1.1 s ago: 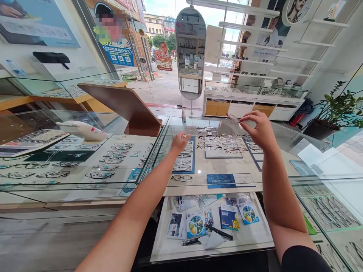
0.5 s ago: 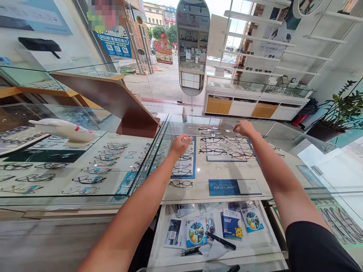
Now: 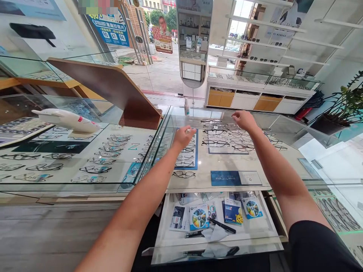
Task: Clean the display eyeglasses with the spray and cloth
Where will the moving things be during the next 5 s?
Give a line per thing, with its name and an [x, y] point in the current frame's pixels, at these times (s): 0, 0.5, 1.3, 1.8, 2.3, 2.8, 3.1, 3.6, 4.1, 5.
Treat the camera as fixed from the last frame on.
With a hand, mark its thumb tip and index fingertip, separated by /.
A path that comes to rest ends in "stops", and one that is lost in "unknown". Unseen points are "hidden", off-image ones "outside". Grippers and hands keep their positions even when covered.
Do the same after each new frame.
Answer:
black-framed eyeglasses: [211, 123] [212, 133] [219, 146] [215, 151] [213, 152] [214, 152] [216, 153] [223, 153] [224, 149] [236, 142]
small white cleaning cloth: [188, 131] [190, 130] [197, 136] [201, 156] [197, 154] [202, 156] [204, 159] [198, 154] hidden hidden
left hand: [196, 129]/[190, 135] [198, 130]/[192, 135] [206, 135]/[203, 140] [219, 155]/[212, 153] [216, 157]/[210, 153] [222, 161]/[211, 153] [224, 165]/[212, 162] [213, 153]/[206, 154] [199, 147]/[196, 139] [215, 160]/[215, 159]
right hand: [233, 119]/[231, 119] [216, 140]/[217, 147] [225, 150]/[221, 153] [223, 159]/[215, 158] [219, 162]/[213, 160] [221, 158]/[218, 155] [221, 160]/[220, 158] [228, 160]/[229, 160] [231, 158]/[232, 158] [243, 150]/[243, 149]

